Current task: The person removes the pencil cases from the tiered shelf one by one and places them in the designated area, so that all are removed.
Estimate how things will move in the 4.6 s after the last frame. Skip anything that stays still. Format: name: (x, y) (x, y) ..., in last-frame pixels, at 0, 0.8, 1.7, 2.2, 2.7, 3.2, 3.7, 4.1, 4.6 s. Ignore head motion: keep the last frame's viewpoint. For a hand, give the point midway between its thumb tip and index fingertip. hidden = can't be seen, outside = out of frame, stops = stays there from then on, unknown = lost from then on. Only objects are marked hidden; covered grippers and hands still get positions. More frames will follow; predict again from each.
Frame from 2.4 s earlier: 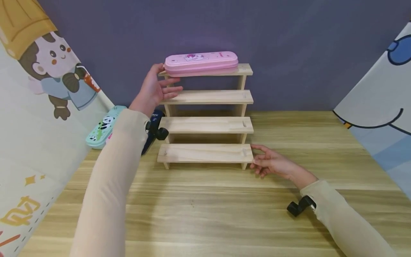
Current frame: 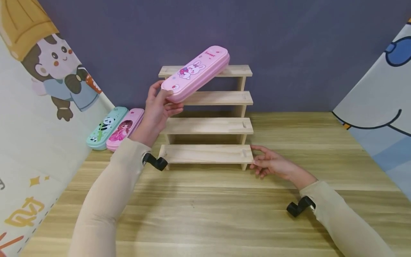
pink pencil case with bunny design: (195, 74) (177, 77) (149, 84) (135, 93) (130, 104) (137, 115) (145, 125) (146, 128) (147, 132)
left hand: (169, 86) (150, 94) (127, 108) (114, 117) (111, 126) (121, 135) (129, 142) (131, 144) (133, 147)

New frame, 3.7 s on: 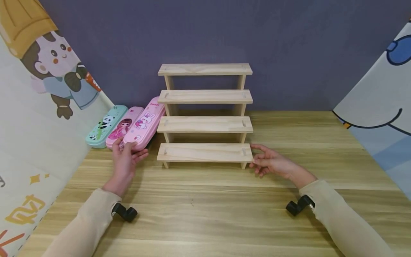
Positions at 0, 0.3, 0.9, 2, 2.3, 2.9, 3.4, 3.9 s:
pink pencil case with bunny design: (145, 124) (145, 127) (146, 131) (103, 149) (84, 155) (70, 165) (62, 177) (75, 172)
left hand: (129, 140) (131, 142) (133, 145) (79, 171) (58, 180) (39, 192) (26, 201) (52, 196)

